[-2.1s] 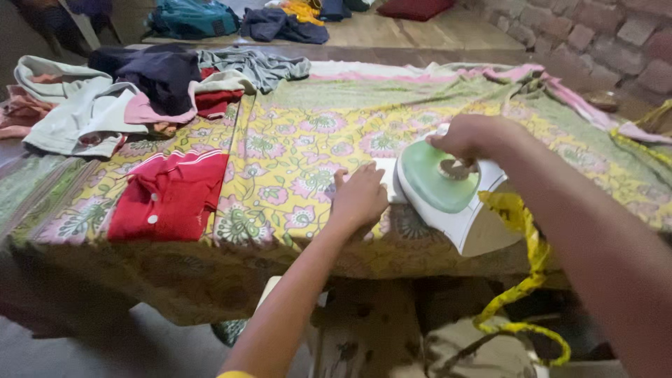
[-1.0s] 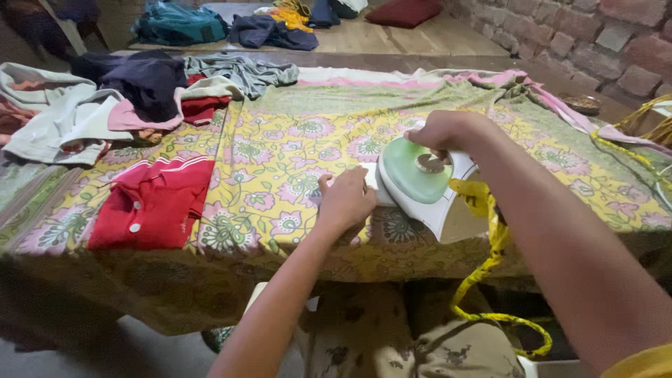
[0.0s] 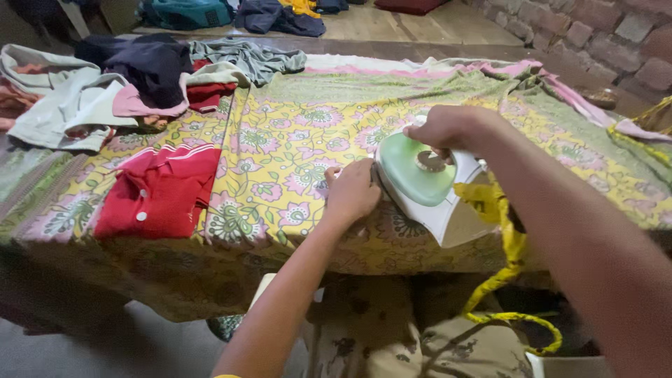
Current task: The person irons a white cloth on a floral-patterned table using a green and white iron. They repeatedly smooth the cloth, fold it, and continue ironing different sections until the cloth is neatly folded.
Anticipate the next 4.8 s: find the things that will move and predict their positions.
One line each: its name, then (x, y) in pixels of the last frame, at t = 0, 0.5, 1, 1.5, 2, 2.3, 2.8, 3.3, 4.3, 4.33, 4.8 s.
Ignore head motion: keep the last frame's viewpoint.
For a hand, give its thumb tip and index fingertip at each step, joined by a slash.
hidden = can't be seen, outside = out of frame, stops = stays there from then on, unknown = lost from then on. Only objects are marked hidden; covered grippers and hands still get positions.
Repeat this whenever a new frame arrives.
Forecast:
green and white iron: (433, 185) (430, 186) (436, 188) (438, 182) (452, 189) (460, 181) (476, 186) (473, 144) (426, 176) stops
left hand: (373, 184)/(371, 159) (373, 182)/(354, 145) (375, 181)/(364, 143) (375, 188)/(367, 154) (374, 187)/(364, 153) (375, 187)/(365, 153) (375, 187)/(369, 155) (374, 183)/(368, 150) stops
right hand: (402, 132)/(441, 156) (402, 133)/(441, 159) (407, 136)/(441, 160) (411, 135)/(444, 155) (429, 137)/(464, 160) (438, 131)/(471, 153) (452, 136)/(489, 161) (442, 96)/(483, 118) (401, 127)/(434, 149) (400, 125)/(431, 146) (407, 122)/(438, 143)

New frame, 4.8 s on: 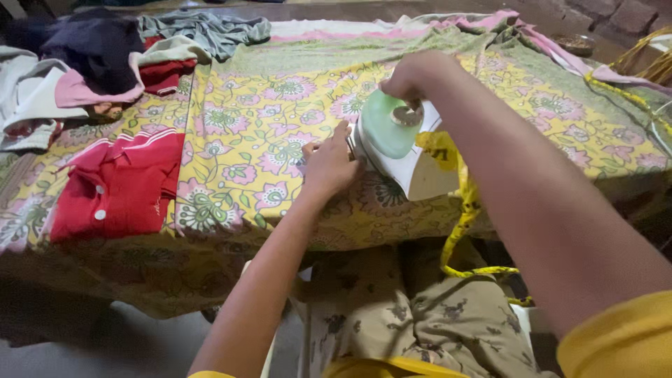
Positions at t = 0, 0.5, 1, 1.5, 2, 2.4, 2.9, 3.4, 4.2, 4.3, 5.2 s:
green and white iron: (403, 140) (414, 140) (430, 146) (437, 149) (466, 129) (400, 144) (399, 150) (397, 149) (412, 159) (416, 163) (421, 149)
left hand: (361, 160)/(343, 122) (363, 163)/(346, 121) (362, 162)/(347, 124) (362, 162)/(347, 126) (363, 161)/(345, 118) (367, 162)/(336, 116) (346, 156)/(326, 112) (343, 121)/(331, 113) (342, 121)/(344, 131) (343, 123)/(345, 134) (367, 156)/(351, 132)
right hand: (379, 90)/(412, 110) (389, 93)/(425, 110) (404, 94)/(437, 109) (412, 100)/(448, 116) (435, 80)/(477, 103) (367, 96)/(415, 115) (370, 101)/(413, 124) (367, 99)/(401, 116) (381, 108)/(418, 124) (386, 112)/(429, 132) (397, 96)/(429, 113)

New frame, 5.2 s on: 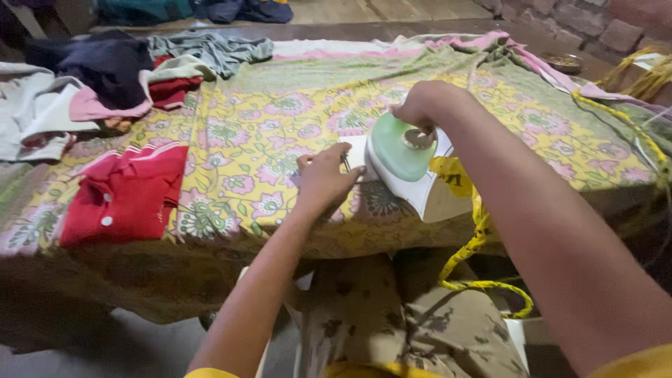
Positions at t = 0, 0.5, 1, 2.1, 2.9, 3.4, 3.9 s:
green and white iron: (417, 162) (435, 167) (433, 163) (404, 161) (395, 158) stops
left hand: (363, 170)/(348, 148) (363, 170)/(347, 150) (364, 175)/(348, 154) (354, 173)/(344, 151) (352, 175)/(334, 137) stops
right hand: (392, 112)/(423, 128) (404, 117)/(439, 136) (404, 116)/(441, 136) (375, 112)/(417, 131) (363, 111)/(394, 128) (361, 117)/(398, 136) (362, 117)/(401, 137)

